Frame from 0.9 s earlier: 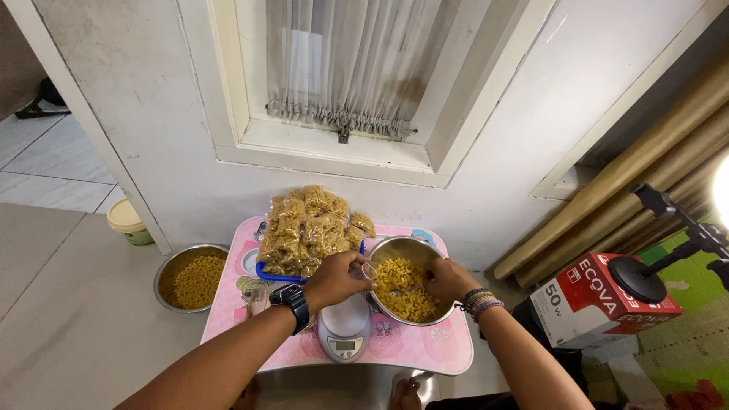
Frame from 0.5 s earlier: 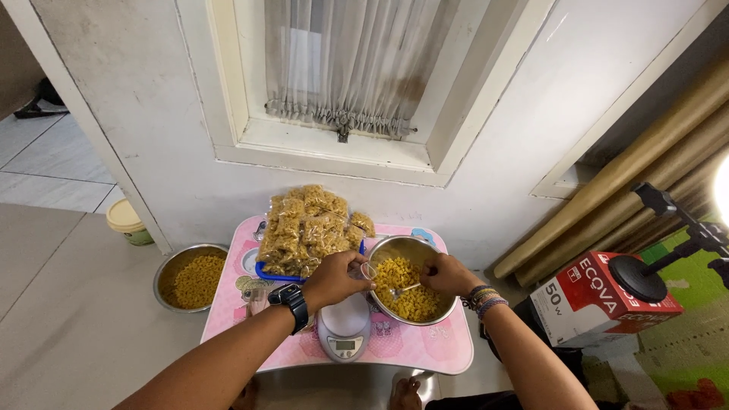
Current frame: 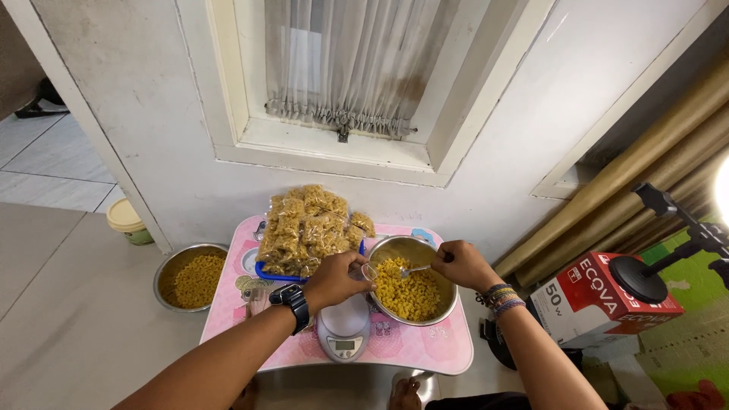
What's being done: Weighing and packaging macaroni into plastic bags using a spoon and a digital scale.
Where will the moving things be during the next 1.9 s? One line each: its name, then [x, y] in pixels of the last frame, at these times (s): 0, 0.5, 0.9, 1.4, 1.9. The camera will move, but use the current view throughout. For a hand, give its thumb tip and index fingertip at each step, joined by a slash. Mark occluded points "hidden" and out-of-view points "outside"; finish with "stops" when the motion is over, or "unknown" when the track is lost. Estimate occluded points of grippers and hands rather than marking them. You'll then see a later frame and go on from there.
metal spoon: [418, 269] [397, 266] [400, 251] [427, 281] [411, 293]
right hand: [436, 263]/[447, 269] [413, 264]/[422, 264] [427, 247]/[427, 249] [441, 273]/[443, 275] [424, 285]/[439, 286]

